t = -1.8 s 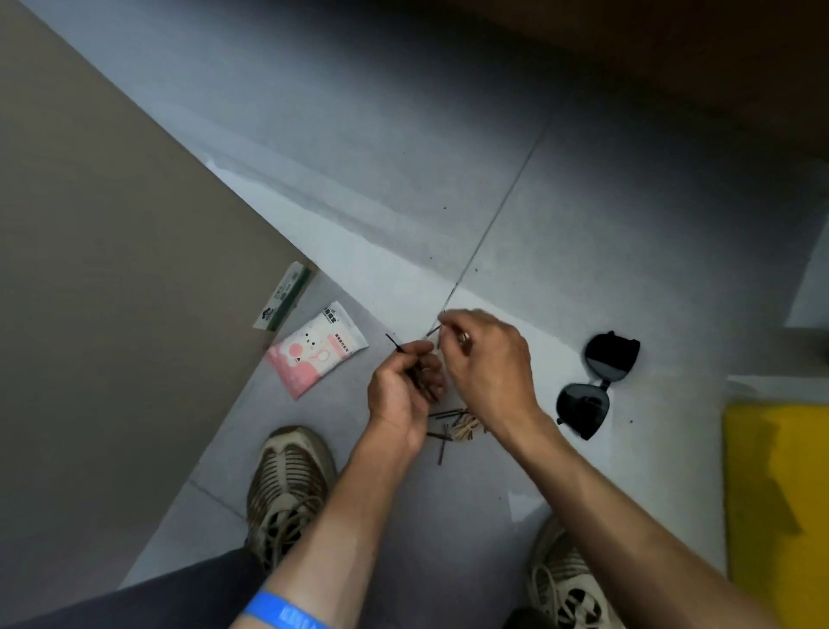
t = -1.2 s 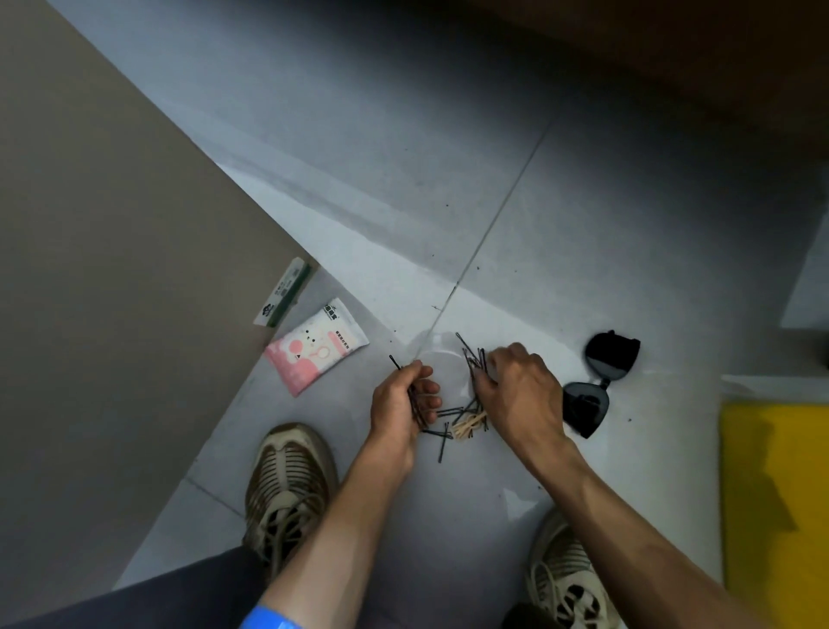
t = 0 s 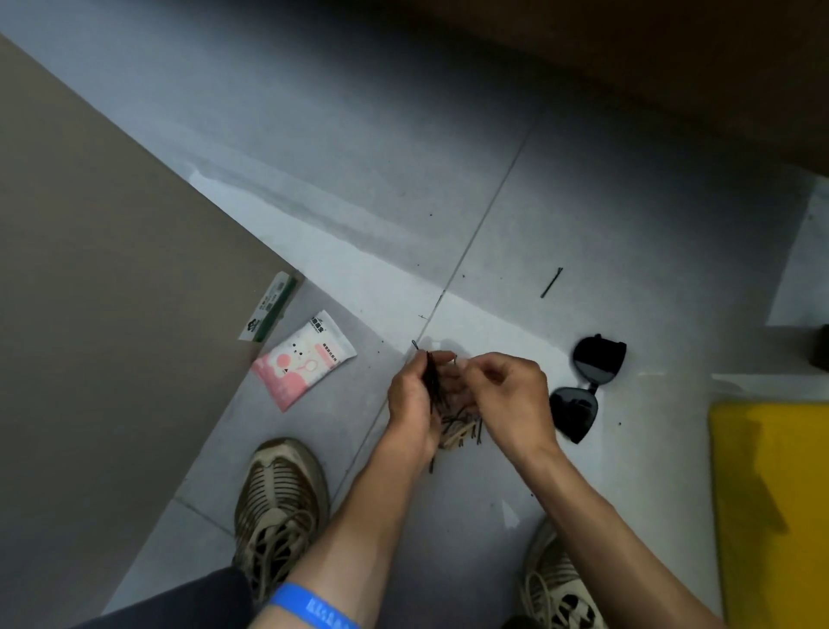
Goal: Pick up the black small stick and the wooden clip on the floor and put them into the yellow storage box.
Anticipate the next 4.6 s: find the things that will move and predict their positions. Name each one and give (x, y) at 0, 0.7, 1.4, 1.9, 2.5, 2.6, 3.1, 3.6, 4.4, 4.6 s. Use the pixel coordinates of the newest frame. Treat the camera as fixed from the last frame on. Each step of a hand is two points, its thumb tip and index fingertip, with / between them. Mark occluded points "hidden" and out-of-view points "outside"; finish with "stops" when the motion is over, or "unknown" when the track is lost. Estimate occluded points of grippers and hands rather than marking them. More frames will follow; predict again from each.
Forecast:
bunch of small black sticks: (433, 381) (464, 345) (423, 399) (381, 420) (395, 414) (386, 419) (387, 417) (388, 418) (414, 397) (391, 396)
left hand: (425, 354)/(455, 360) (456, 319)/(477, 319) (414, 359)/(443, 370) (367, 383)/(393, 394) (387, 377)/(410, 387) (380, 382)/(402, 392) (380, 380)/(402, 389) (381, 381)/(402, 389) (421, 397)/(435, 413) (398, 391)/(423, 402)
right hand: (459, 365)/(451, 377) (530, 295)/(530, 295) (433, 396)/(433, 398) (454, 418)/(452, 402) (440, 414)/(454, 363) (433, 411)/(448, 357) (446, 368)/(450, 366) (449, 383)/(448, 356) (466, 416)/(471, 412) (451, 414)/(480, 417)

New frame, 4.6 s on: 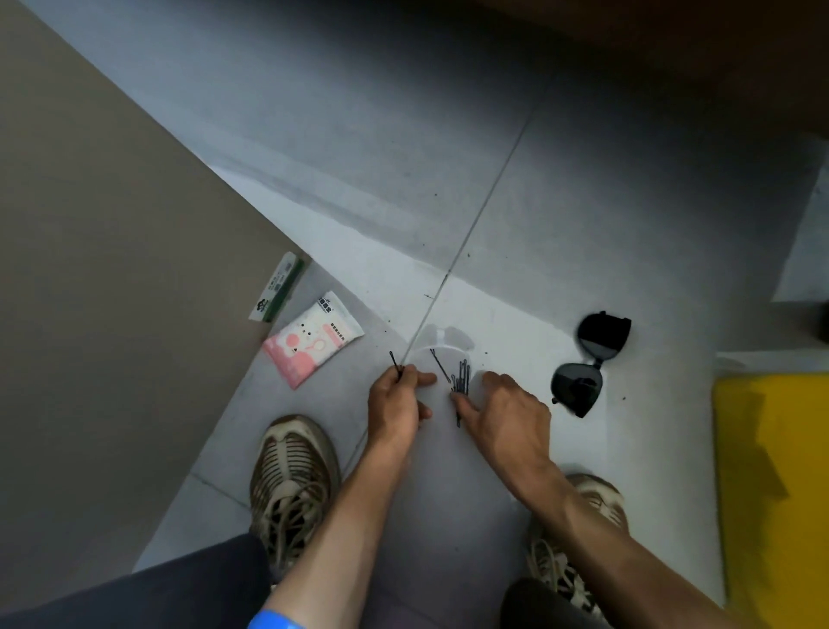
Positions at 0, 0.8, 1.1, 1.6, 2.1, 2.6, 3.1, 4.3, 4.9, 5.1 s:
bunch of small black sticks: (399, 374) (423, 402) (404, 389) (394, 392) (444, 399) (452, 411) (451, 414) (464, 417) outside outside
wooden clip: (466, 420) (466, 420) (466, 420) (466, 420) (466, 420) (466, 420) hidden (527, 419) outside outside
left hand: (406, 368)/(430, 379) (415, 358)/(442, 370) (385, 351)/(412, 361) (384, 348)/(409, 361) (432, 355)/(459, 370) (453, 370)/(468, 384) (455, 374)/(468, 384) (469, 375)/(483, 385) outside outside
right hand: (457, 390)/(486, 393) (447, 378)/(459, 396) (444, 356)/(443, 364) (428, 373)/(441, 383) (484, 416)/(510, 403) (562, 405)/(569, 396) (516, 384)/(519, 392) (520, 421)/(523, 415) outside outside

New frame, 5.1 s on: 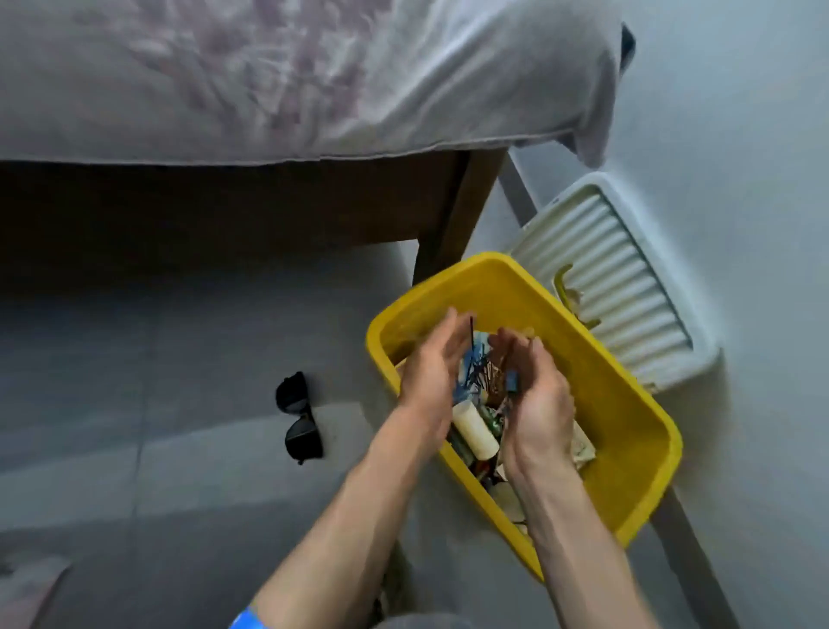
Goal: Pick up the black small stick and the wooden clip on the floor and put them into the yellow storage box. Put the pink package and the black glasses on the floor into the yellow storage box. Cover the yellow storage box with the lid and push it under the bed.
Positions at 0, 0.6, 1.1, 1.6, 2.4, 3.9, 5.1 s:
pink package: (29, 590) (29, 590) (90, 600) (259, 392) (446, 526) stops
black sunglasses: (301, 416) (301, 416) (284, 464) (372, 385) hidden (444, 431) hidden
yellow storage box: (525, 412) (525, 412) (525, 412) (525, 412) (525, 412) (452, 388) (479, 423)
white lid with yellow handle: (619, 279) (619, 279) (619, 279) (619, 279) (619, 279) (620, 277) (632, 381)
left hand: (447, 313)/(478, 317) (149, 453)/(156, 438) (99, 575)/(45, 577) (265, 344)/(226, 328) (578, 412)/(520, 344) (526, 530)/(512, 498) (457, 353)/(419, 321)
right hand: (531, 343)/(495, 330) (248, 433)/(252, 410) (282, 478)/(275, 472) (378, 408)/(383, 386) (691, 597)/(689, 461) (634, 374)/(645, 327) outside

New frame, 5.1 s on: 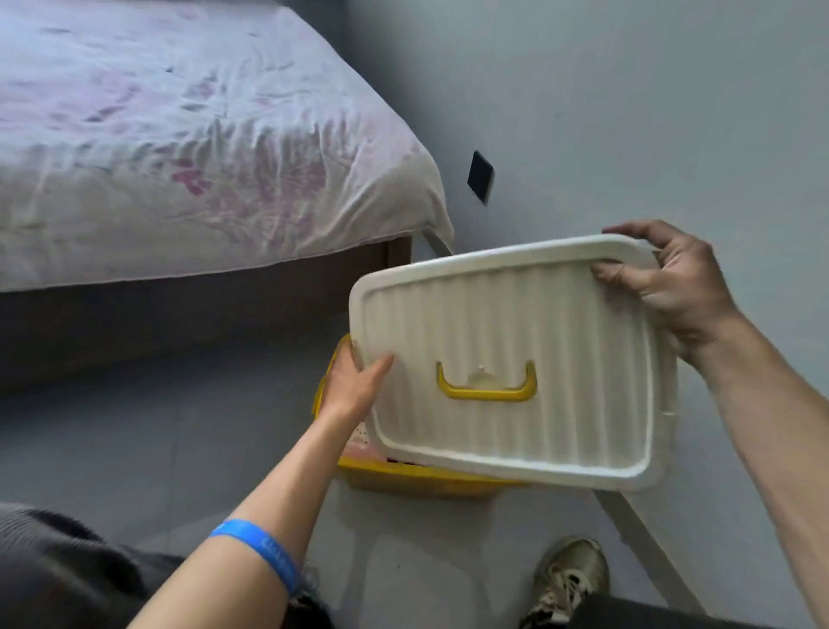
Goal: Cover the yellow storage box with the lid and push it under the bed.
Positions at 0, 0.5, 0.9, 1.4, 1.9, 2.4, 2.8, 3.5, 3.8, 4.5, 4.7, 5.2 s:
yellow storage box: (414, 475) (414, 475) (414, 475) (414, 475) (414, 475) (414, 475) (414, 475) (371, 456) (288, 456) (263, 388) (257, 366) (249, 347)
white lid with yellow handle: (512, 363) (448, 421) (452, 417) (438, 406) (439, 407) (429, 405) (428, 406) (380, 409) (300, 406) (277, 360) (278, 350) (273, 342)
left hand: (387, 353)/(367, 343) (343, 377)/(337, 368) (345, 389)/(330, 375) (337, 391)/(323, 368) (334, 395)/(318, 382) (458, 437)/(449, 395) (456, 445)/(444, 396) (280, 435)/(259, 443) (164, 493)/(171, 493) (165, 402)/(172, 407) (166, 373)/(172, 379) (171, 356)/(168, 353)
right hand: (589, 268)/(603, 235) (468, 430)/(474, 395) (489, 410)/(511, 381) (488, 406)/(497, 378) (419, 439)/(425, 403) (501, 403)/(515, 376) (525, 413)/(535, 413) (473, 438)/(475, 409) (408, 429)/(413, 405) (363, 349)/(367, 360) (352, 326)/(354, 338) (345, 312)/(342, 317)

